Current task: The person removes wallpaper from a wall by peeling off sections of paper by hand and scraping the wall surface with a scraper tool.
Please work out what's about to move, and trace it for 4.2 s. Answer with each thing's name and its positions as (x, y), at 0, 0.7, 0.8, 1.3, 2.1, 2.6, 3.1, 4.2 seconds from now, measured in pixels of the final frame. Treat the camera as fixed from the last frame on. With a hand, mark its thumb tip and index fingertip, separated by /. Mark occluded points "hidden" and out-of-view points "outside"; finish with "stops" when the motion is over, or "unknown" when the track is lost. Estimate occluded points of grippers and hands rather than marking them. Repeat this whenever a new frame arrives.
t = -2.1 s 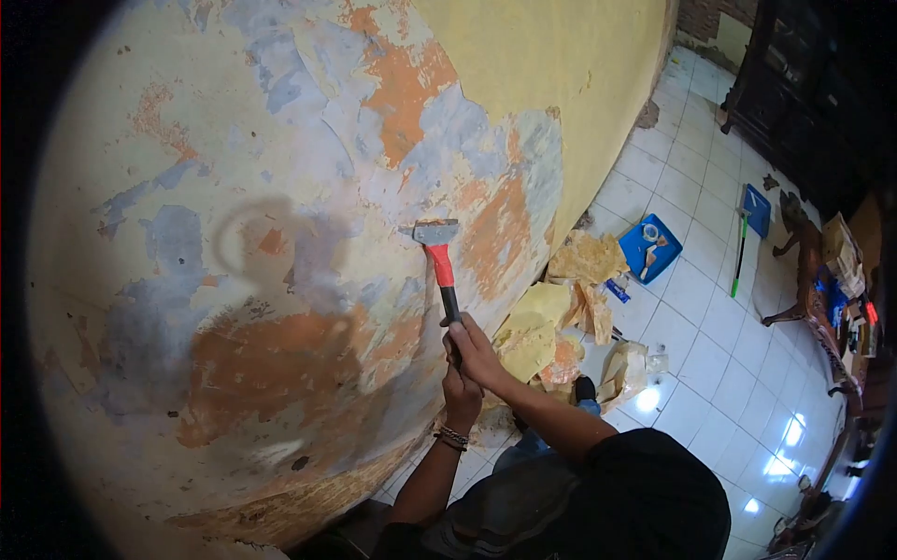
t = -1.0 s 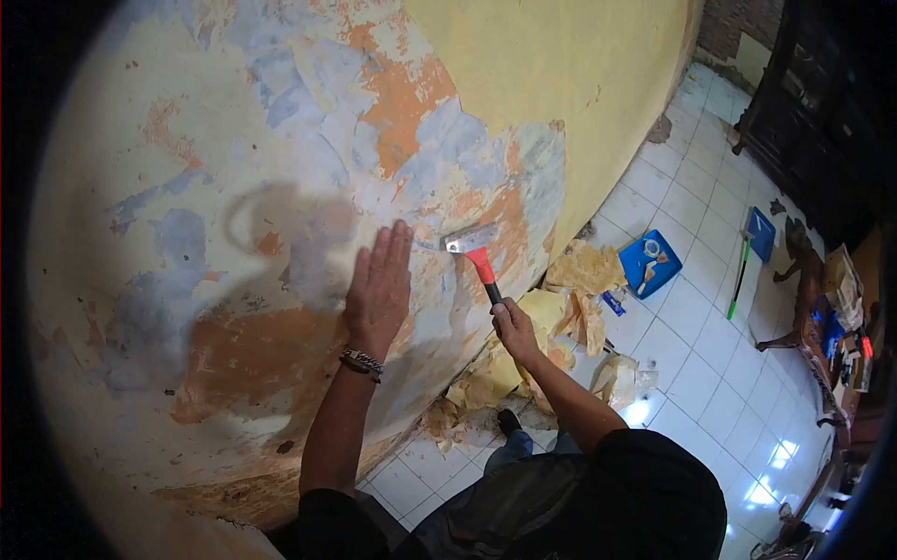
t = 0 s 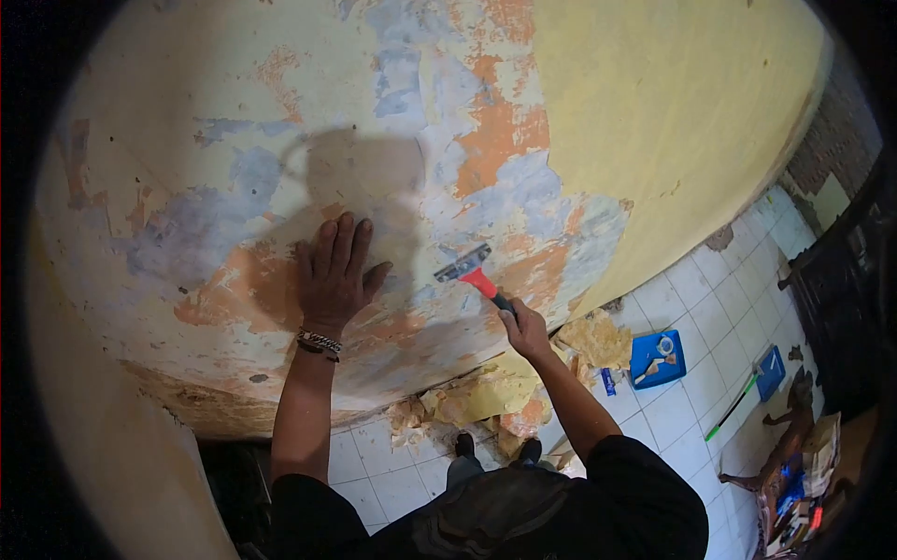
long scraper with red neck and black handle: (502, 301) (532, 266) (544, 270) (547, 249) (572, 247) (588, 220) (594, 228) (585, 228)
left hand: (384, 263)/(364, 221) (345, 258)/(306, 208) (316, 232)/(265, 182) (310, 220)/(259, 174) unknown
right hand: (502, 312)/(507, 310) (531, 284)/(525, 293) (547, 284)/(541, 296) (550, 266)/(546, 274) (576, 257)/(575, 263) (590, 233)/(594, 240) (594, 234)/(597, 243) (589, 248)/(587, 250)

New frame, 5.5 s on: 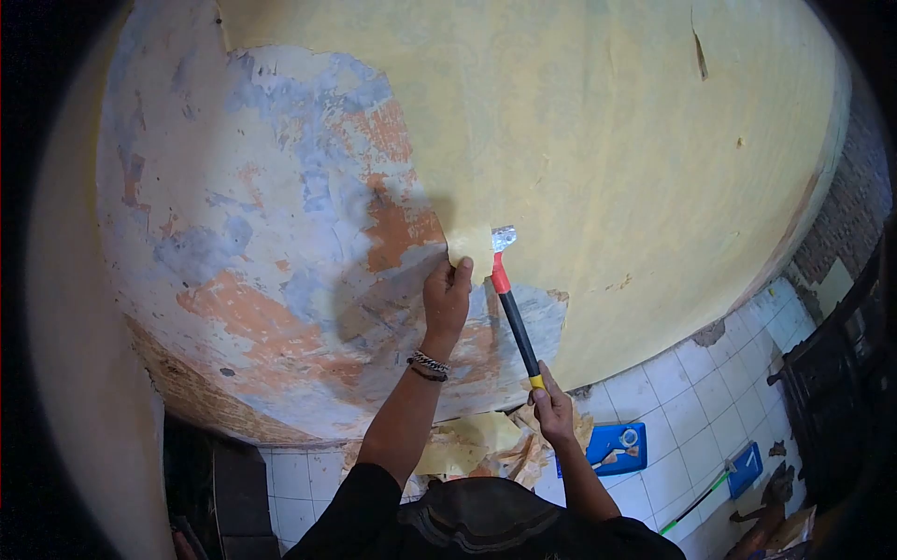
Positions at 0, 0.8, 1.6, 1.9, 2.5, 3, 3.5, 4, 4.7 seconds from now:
long scraper with red neck and black handle: (512, 311) (502, 305) (510, 305) (515, 305) (510, 300) (501, 282) (503, 288) (512, 307) (515, 313)
left hand: (468, 262)/(472, 277) (471, 258)/(481, 264) (471, 260)/(481, 271) (472, 262)/(484, 263) (454, 249)/(461, 252) (421, 189)/(428, 204) (445, 224)/(454, 234) (478, 268)/(491, 274) (473, 289)/(488, 292)
right hand: (538, 391)/(542, 362) (531, 367)/(531, 344) (536, 364)/(537, 342) (537, 363)/(539, 340) (537, 361)/(537, 339) (529, 364)/(531, 338) (529, 357)/(532, 332) (528, 345)/(532, 316) (519, 332)/(522, 305)

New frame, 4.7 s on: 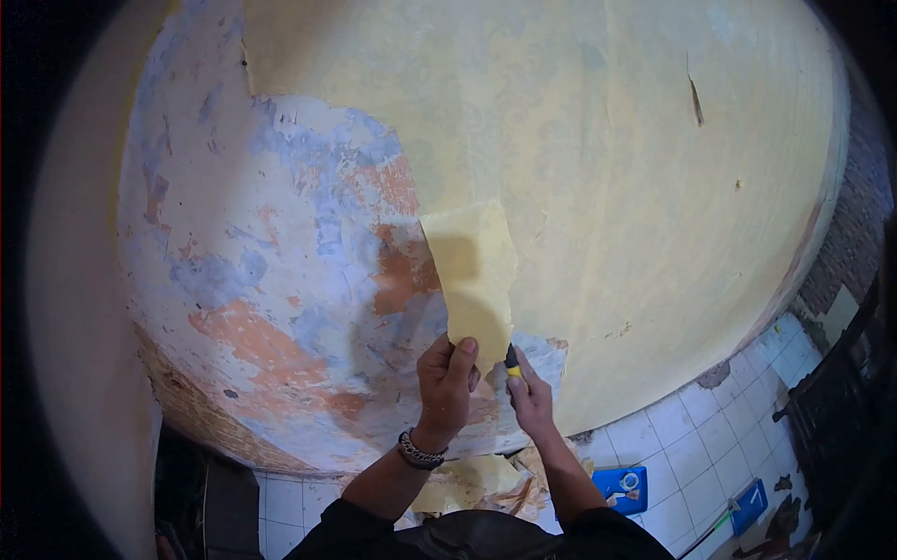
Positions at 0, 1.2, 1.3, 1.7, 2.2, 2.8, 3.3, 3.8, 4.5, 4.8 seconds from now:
long scraper with red neck and black handle: (512, 360) (415, 195) (413, 192) hidden hidden hidden hidden hidden hidden hidden
large strip of yellow wallpaper: (446, 165) (441, 177) (443, 176) (438, 155) (441, 148) (431, 148) (445, 142) (442, 145) (442, 145) (437, 138)
left hand: (468, 338)/(482, 341) (481, 362)/(491, 365) (480, 364)/(491, 366) (482, 378)/(495, 371) (481, 393)/(493, 389) (483, 414)/(492, 399) (496, 415)/(500, 400) (459, 232)/(465, 209) (461, 248)/(464, 216) (454, 254)/(455, 218)
right hand: (514, 378)/(519, 352) (501, 368)/(500, 343) (498, 369)/(499, 344) (505, 365)/(510, 331) (501, 345)/(502, 313) (512, 321)/(504, 298) (496, 309)/(500, 279) (503, 305)/(502, 278) (503, 274)/(506, 253) (514, 235)/(512, 214)

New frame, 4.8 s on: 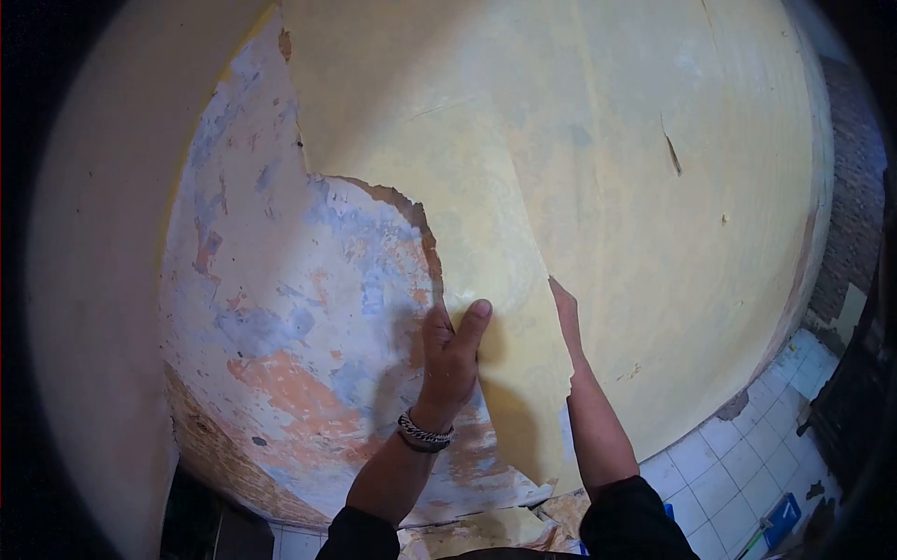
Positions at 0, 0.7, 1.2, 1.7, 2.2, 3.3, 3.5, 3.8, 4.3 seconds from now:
long scraper with red neck and black handle: hidden (520, 191) (505, 344) (528, 440) (536, 453) (406, 301) (361, 226) (353, 225) (330, 183)
large strip of yellow wallpaper: (468, 221) (459, 212) (362, 130) (407, 173) (430, 143) (394, 137) (391, 139) (391, 132) (399, 129)
left hand: (485, 305)/(483, 280) (457, 307)/(463, 286) (281, 188)/(313, 160) (379, 211)/(345, 169) (431, 191)/(444, 163) (419, 184)/(435, 160) (426, 187)/(433, 168) (439, 176)/(433, 170) (451, 180)/(443, 177)
right hand: (527, 291)/(524, 276) (548, 258)/(548, 220) (536, 434)/(535, 406) (554, 502)/(553, 483) (564, 510)/(566, 491) (421, 357)/(425, 316) (397, 346)/(400, 304) (386, 330)/(385, 308) (351, 304)/(349, 280)

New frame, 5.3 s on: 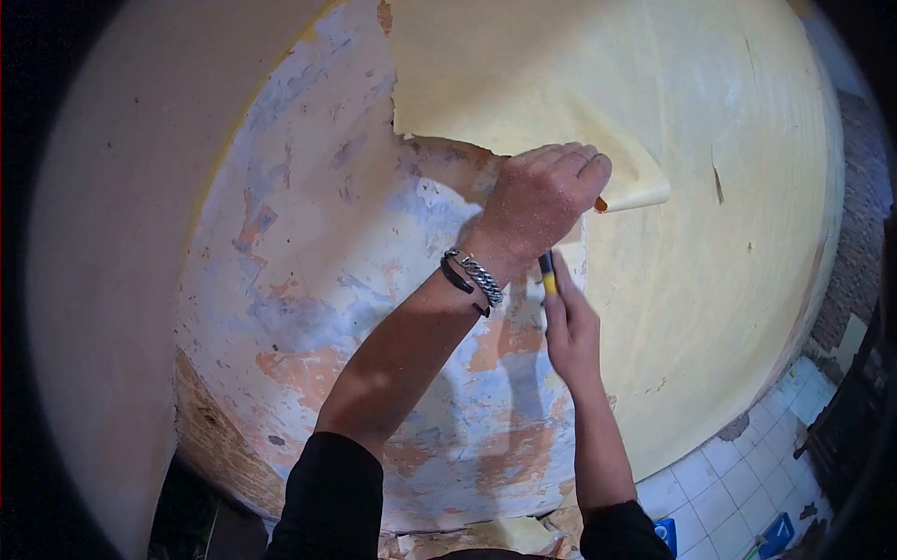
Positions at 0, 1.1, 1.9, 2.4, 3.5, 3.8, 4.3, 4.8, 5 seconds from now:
long scraper with red neck and black handle: (547, 266) (586, 251) (594, 235) (591, 228) (568, 291) (572, 336) stops
large strip of yellow wallpaper: (540, 119) (564, 102) (544, 106) (552, 97) (461, 66) (447, 87) (407, 118) (330, 116) (289, 134)
left hand: (581, 178)/(600, 159) (599, 162)/(620, 143) (585, 164)/(601, 141) (562, 173)/(604, 140) (410, 93)/(395, 82) (400, 135)/(400, 130) (395, 222)/(403, 202) (314, 252)/(322, 223) (302, 270)/(308, 240)
right hand: (546, 293)/(553, 255) (591, 309)/(599, 262) (600, 272)/(607, 225) (591, 248)/(588, 233) (581, 389)/(596, 351) (581, 425)/(594, 391) (587, 429)/(599, 395) (591, 428)/(603, 392) (596, 428)/(607, 392)

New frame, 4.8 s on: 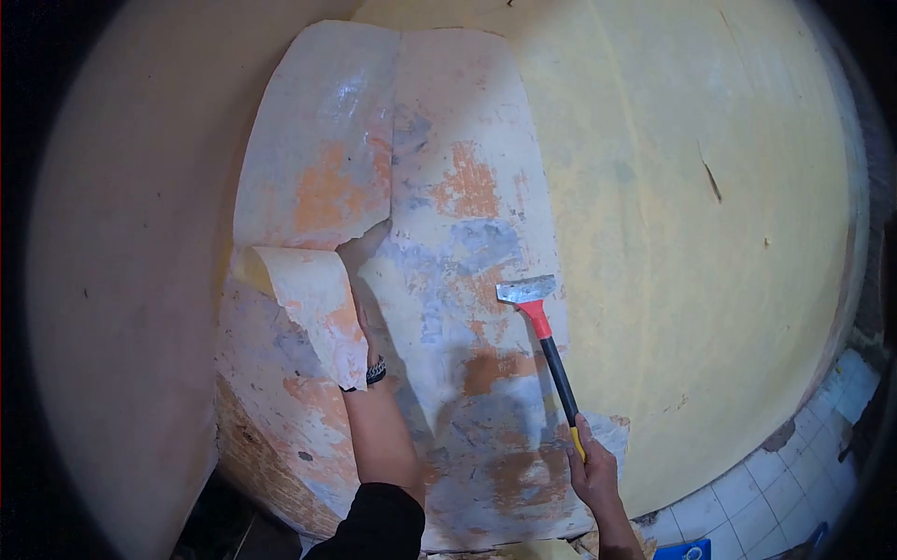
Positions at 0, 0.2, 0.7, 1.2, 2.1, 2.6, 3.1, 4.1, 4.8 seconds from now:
long scraper with red neck and black handle: (555, 364) (557, 362) (556, 361) (553, 364) (326, 170) (331, 169) (354, 187) (476, 259) (473, 279)
large strip of yellow wallpaper: (315, 182) (285, 201) (224, 353) hidden hidden hidden hidden hidden hidden
left hand: (314, 294)/(320, 270) (306, 309)/(311, 284) (306, 433)/(298, 423) outside outside/(458, 556) outside/(415, 553) (359, 486)/(355, 478) (278, 265)/(249, 244) (257, 308)/(230, 289)
right hand: (572, 451)/(582, 416) (577, 451)/(587, 415) (579, 452)/(587, 418) (572, 455)/(580, 423) (393, 234)/(376, 196) (381, 236)/(381, 203) (414, 258)/(408, 222) (509, 357)/(519, 323) (489, 367)/(502, 338)

